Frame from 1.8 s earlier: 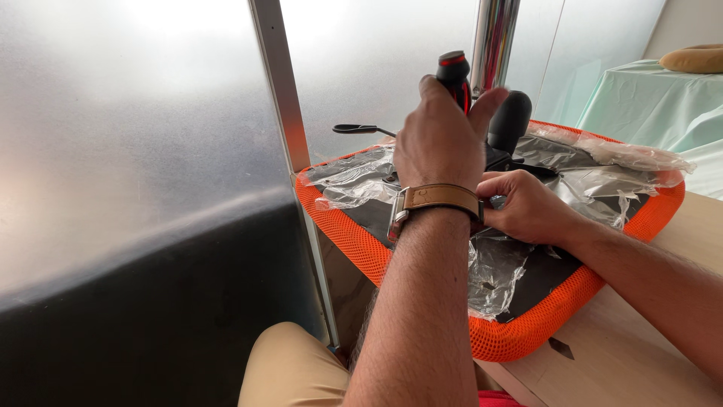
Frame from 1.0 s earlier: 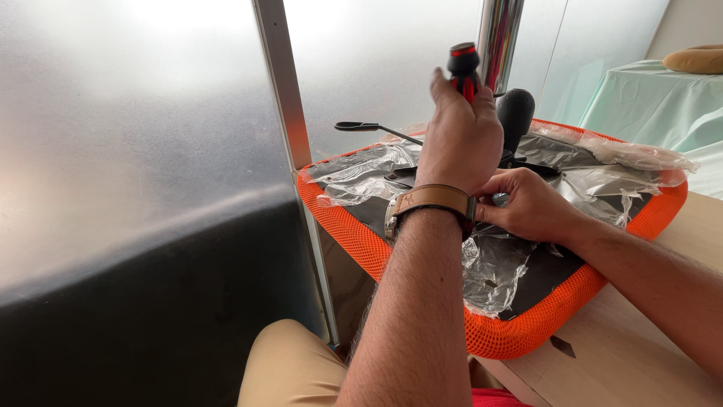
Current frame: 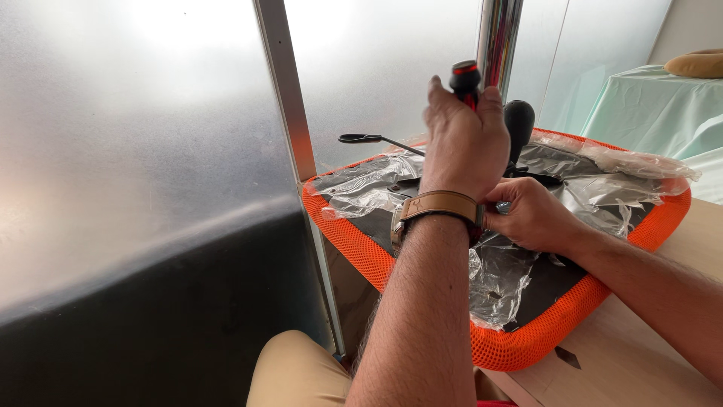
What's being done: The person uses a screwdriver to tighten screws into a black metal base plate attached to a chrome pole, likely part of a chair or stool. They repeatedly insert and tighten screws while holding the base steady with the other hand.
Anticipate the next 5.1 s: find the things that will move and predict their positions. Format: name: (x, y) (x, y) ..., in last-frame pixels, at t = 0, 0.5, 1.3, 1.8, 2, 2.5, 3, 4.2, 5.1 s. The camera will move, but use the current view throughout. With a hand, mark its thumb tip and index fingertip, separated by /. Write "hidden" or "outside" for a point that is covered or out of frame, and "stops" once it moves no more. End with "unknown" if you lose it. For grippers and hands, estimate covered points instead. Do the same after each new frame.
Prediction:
red and black screwdriver: (469, 99) (474, 95) (479, 103) (488, 103) (462, 103) (459, 109) (470, 107) (479, 106) (474, 97)
left hand: (490, 76)/(431, 74) (492, 75)/(460, 74) (503, 115)/(466, 105) (511, 118)/(486, 98) (495, 103)/(449, 116) (498, 109)/(447, 112) (504, 105)/(468, 93) (509, 119)/(471, 107) (499, 106)/(446, 80)
right hand: (476, 219)/(468, 210) (477, 217)/(467, 209) (476, 230)/(469, 213) (478, 219)/(467, 211) (473, 220)/(466, 210) (475, 221)/(464, 208) (476, 227)/(482, 219) (474, 229)/(474, 214) (475, 231)/(476, 206)

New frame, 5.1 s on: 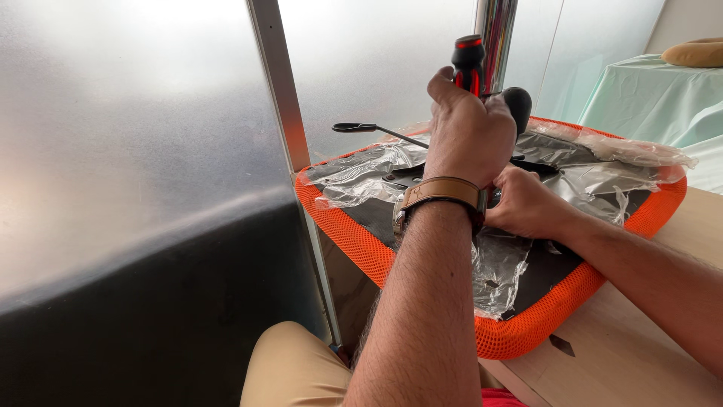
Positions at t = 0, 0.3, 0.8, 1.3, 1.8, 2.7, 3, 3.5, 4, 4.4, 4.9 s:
red and black screwdriver: (470, 83) (456, 95) (477, 93) (477, 90) (464, 84) (420, 108) (413, 105) (421, 106) (430, 106) stops
small metal screw: hidden hidden hidden hidden hidden (461, 195) (477, 207) (499, 194) (501, 202) (526, 236) (528, 234)
left hand: (496, 91)/(441, 65) (497, 104)/(449, 107) (504, 117)/(468, 104) (501, 100)/(477, 88) (482, 87)/(458, 79) (461, 87)/(424, 121) (429, 94)/(404, 99) (439, 99)/(410, 96) (454, 99)/(422, 94) stops
right hand: (471, 220)/(471, 196) (471, 221)/(465, 211) (471, 220)/(470, 207) (468, 219)/(468, 196) (466, 220)/(469, 199) (473, 200)/(464, 192) (477, 215)/(469, 200) (500, 203)/(493, 189) (500, 211)/(499, 202) (537, 246)/(519, 231) (535, 198)/(540, 150)

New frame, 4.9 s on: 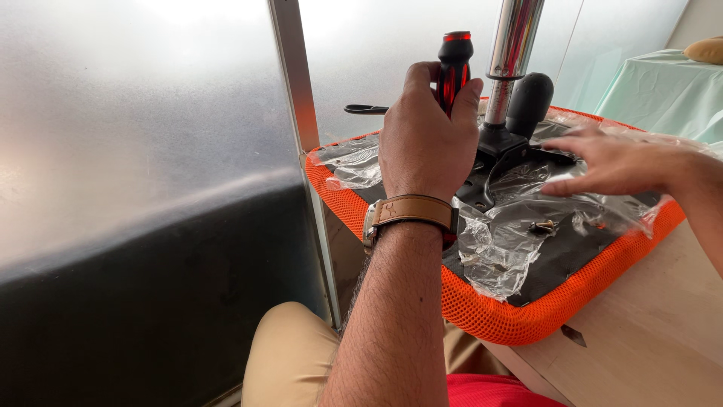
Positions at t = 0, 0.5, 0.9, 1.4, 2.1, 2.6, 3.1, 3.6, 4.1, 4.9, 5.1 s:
red and black screwdriver: (452, 86) (451, 85) (448, 75) (450, 73) (465, 74) (467, 74) (486, 101) (492, 93) (487, 93) (489, 103) (509, 102)
left hand: (478, 82)/(444, 76) (477, 82)/(442, 75) (475, 63)/(438, 60) (483, 59)/(447, 57) (501, 61)/(463, 59) (500, 64)/(465, 63) (518, 99)/(483, 92) (526, 97)/(487, 81) (508, 93)/(495, 97) (546, 126)/(479, 30) (550, 109)/(506, 42)
right hand: (550, 193)/(557, 144) (624, 214)/(601, 190) (548, 226)/(514, 191) (487, 268)/(470, 253) (489, 302)/(505, 262) (503, 276)/(502, 266) (484, 265)/(468, 255) (470, 254)/(460, 251) (470, 257)/(469, 252) (471, 262)/(470, 257) (467, 266)/(475, 258)

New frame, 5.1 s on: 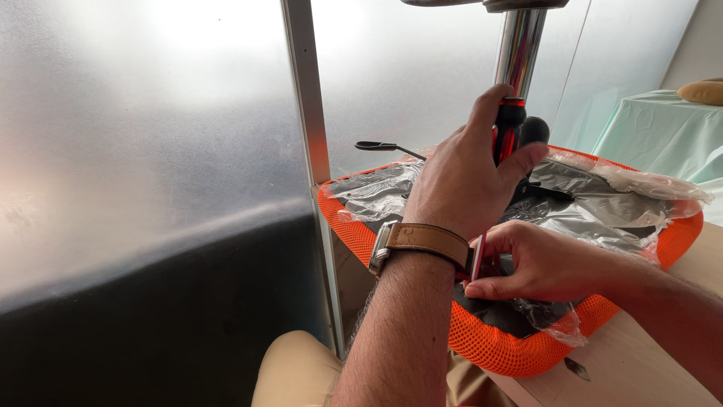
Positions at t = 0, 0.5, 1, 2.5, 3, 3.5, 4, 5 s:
red and black screwdriver: (505, 145) (484, 139) (480, 121) (486, 122) (491, 125) (501, 116) (501, 113) (475, 209)
left hand: (543, 153)/(501, 93) (520, 133)/(486, 96) (491, 118)/(461, 96) (503, 123)/(497, 63) (531, 129)/(493, 96) (543, 115)/(502, 102) (540, 97)/(508, 81) (512, 89)/(505, 72)
right hand: (469, 296)/(477, 288) (467, 279)/(469, 280) (469, 285)/(459, 281) (475, 250)/(464, 252) (484, 229)/(458, 217) (492, 187)/(478, 172) (484, 190)/(472, 165) (487, 192)/(464, 175)

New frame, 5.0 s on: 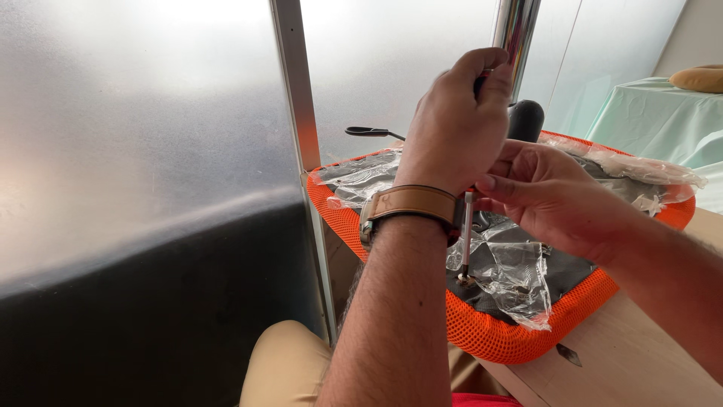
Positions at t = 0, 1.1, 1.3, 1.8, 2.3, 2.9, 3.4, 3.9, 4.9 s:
red and black screwdriver: (470, 194) (486, 94) (499, 88) (504, 101) (495, 98) (483, 92) (488, 85) (472, 199) (490, 85)
left hand: (510, 67)/(502, 50) (521, 85)/(507, 48) (550, 102)/(493, 70) (558, 89)/(519, 64) (549, 94)/(493, 59) (503, 86)/(488, 63) (510, 83)/(497, 47) (506, 67)/(507, 42) (510, 89)/(504, 54)
right hand: (482, 177)/(458, 159) (495, 176)/(466, 171) (486, 177)/(466, 166) (483, 180)/(462, 176) (491, 167)/(472, 153) (486, 170)/(461, 157) (490, 166)/(466, 155) (491, 164)/(467, 145) (494, 165)/(467, 156)

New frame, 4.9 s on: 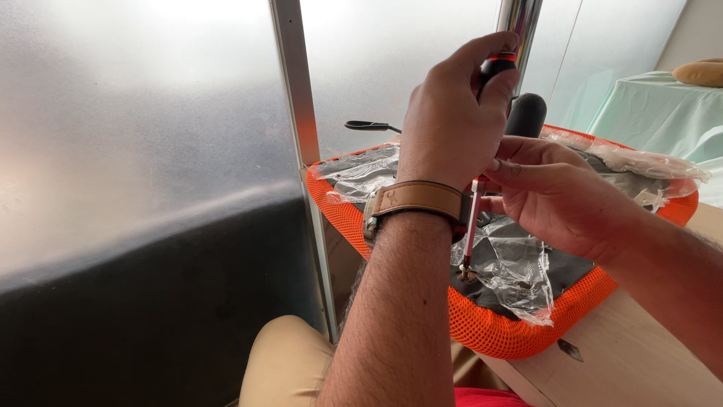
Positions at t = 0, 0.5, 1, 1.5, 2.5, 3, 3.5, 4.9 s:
left hand: (512, 80)/(506, 45) (534, 76)/(510, 32) (518, 80)/(497, 27) (528, 82)/(500, 36) (532, 73)/(497, 43) (534, 71)/(513, 33) (546, 68)/(513, 24) (541, 71)/(513, 38)
right hand: (496, 158)/(468, 150) (496, 164)/(469, 151) (491, 165)/(466, 152) (484, 168)/(467, 152) (487, 175)/(469, 146) (481, 174)/(473, 130) (483, 167)/(473, 128) (486, 169)/(476, 131)

